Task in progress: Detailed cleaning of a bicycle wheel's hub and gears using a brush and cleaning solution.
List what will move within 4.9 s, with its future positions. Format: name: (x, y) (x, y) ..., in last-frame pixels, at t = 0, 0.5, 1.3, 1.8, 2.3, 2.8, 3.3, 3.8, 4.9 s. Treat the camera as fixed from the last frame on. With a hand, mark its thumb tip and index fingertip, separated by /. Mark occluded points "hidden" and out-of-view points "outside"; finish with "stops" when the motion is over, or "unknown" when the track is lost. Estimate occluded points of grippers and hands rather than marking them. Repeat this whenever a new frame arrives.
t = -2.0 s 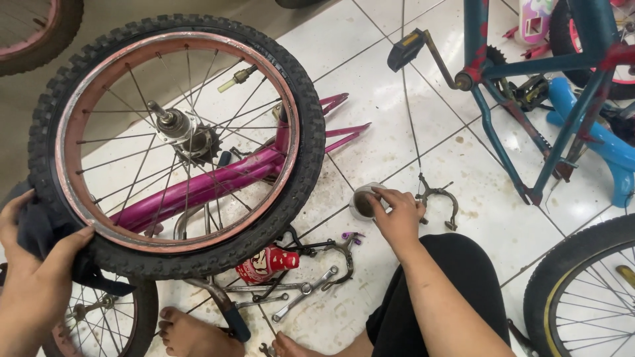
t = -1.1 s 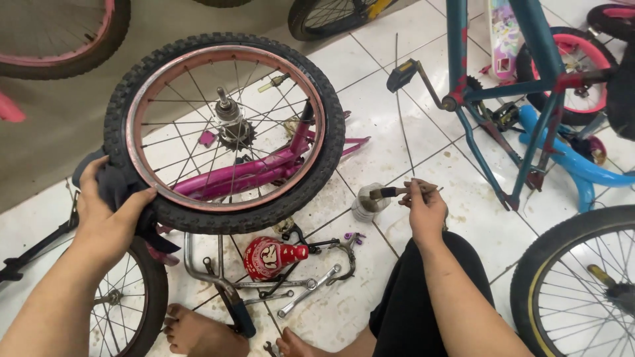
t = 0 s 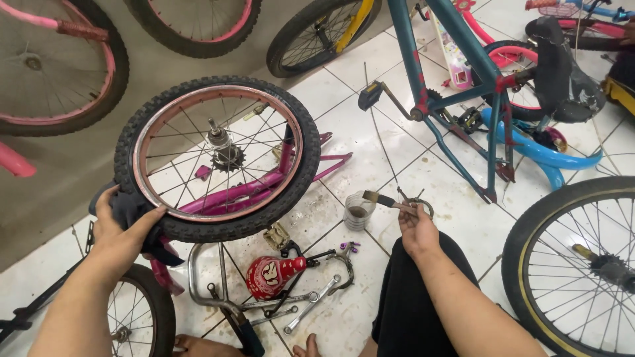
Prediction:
wooden-handled paintbrush: (392, 203) (384, 209) (383, 210) (384, 174) (280, 152) (249, 152) (255, 148) (261, 144) (248, 140)
right hand: (421, 204)/(413, 206) (413, 208)/(404, 208) (412, 205)/(399, 206) (426, 173)/(409, 175) (296, 145)/(286, 148) (259, 151)/(256, 149) (261, 150)/(260, 147) (273, 138)/(267, 140) (257, 135)/(250, 140)

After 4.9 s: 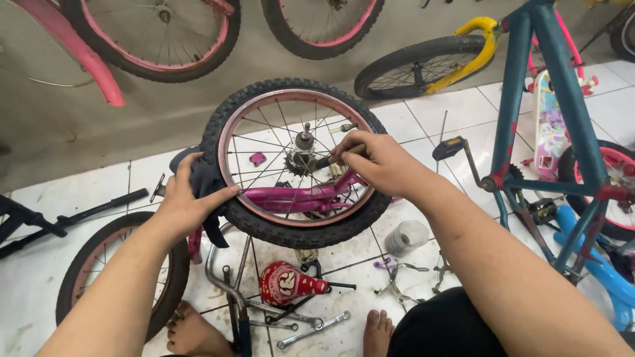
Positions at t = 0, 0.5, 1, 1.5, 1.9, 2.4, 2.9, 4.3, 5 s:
wooden-handled paintbrush: (334, 158) (368, 142) (347, 136) (339, 135) (346, 137) (346, 138) (347, 137) (287, 178) (287, 170)
right hand: (346, 156)/(336, 158) (385, 135)/(374, 136) (367, 132)/(360, 130) (359, 126)/(351, 121) (366, 122)/(365, 116) (364, 122)/(362, 118) (361, 123)/(358, 118) (289, 202)/(279, 196) (271, 201)/(269, 193)

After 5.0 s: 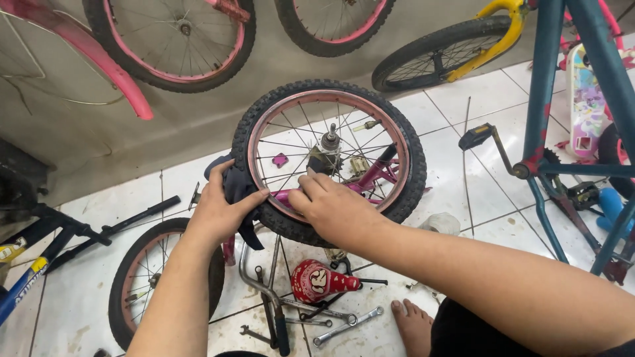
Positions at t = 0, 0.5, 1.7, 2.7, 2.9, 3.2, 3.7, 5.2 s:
wooden-handled paintbrush: (314, 171) (325, 180) (360, 152) (364, 156) (370, 160) (370, 147) (377, 148) (364, 163)
right hand: (301, 202)/(298, 194) (298, 211)/(305, 206) (361, 155)/(359, 152) (367, 151)/(366, 150) (375, 132)/(370, 138) (379, 137)/(380, 133) (390, 119)/(385, 119) (365, 153)/(364, 146)

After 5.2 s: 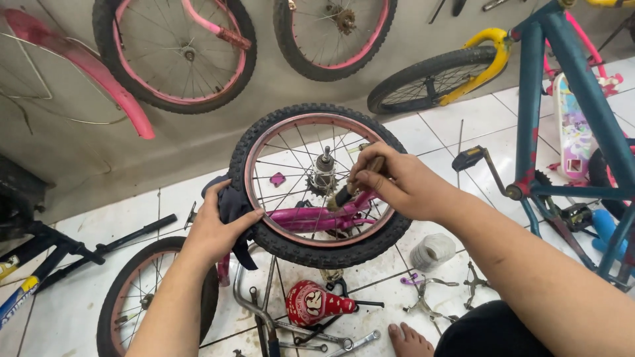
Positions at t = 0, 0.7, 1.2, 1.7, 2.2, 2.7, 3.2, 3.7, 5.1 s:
dark navy cloth rag: (233, 203) (233, 205) (231, 205) (231, 206) (231, 206) (231, 204) (231, 204) (230, 204) (255, 165)
wooden-handled paintbrush: (353, 185) (371, 188) (372, 188) (348, 181) (351, 178) (372, 157) (372, 154) (376, 144) (305, 166)
left hand: (263, 213)/(228, 181) (264, 215)/(229, 181) (261, 215)/(227, 183) (263, 215)/(229, 182) (262, 214)/(228, 183) (263, 214)/(229, 182) (263, 215)/(229, 182) (263, 213)/(228, 182) (276, 190)/(250, 150)
right hand: (354, 176)/(353, 170) (367, 168)/(368, 162) (367, 172)/(367, 168) (354, 178)/(353, 174) (355, 174)/(355, 169) (381, 141)/(382, 142) (382, 135)/(382, 139) (380, 134)/(384, 134) (310, 195)/(303, 185)

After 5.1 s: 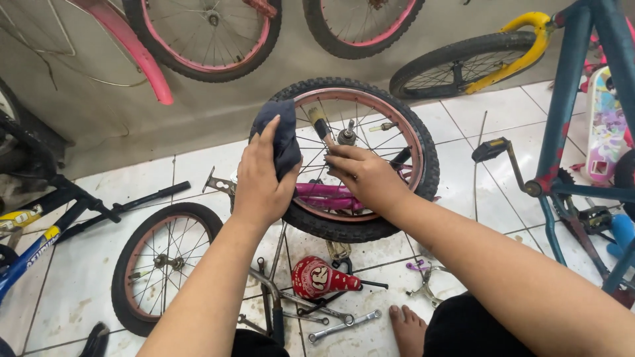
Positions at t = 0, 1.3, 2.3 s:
dark navy cloth rag: (281, 134) (293, 145) (294, 143)
left hand: (299, 160)/(277, 117) (322, 182)/(328, 147) (322, 178)/(328, 150)
right hand: (331, 170)/(325, 159) (465, 257)/(473, 234) (394, 306)/(402, 305)

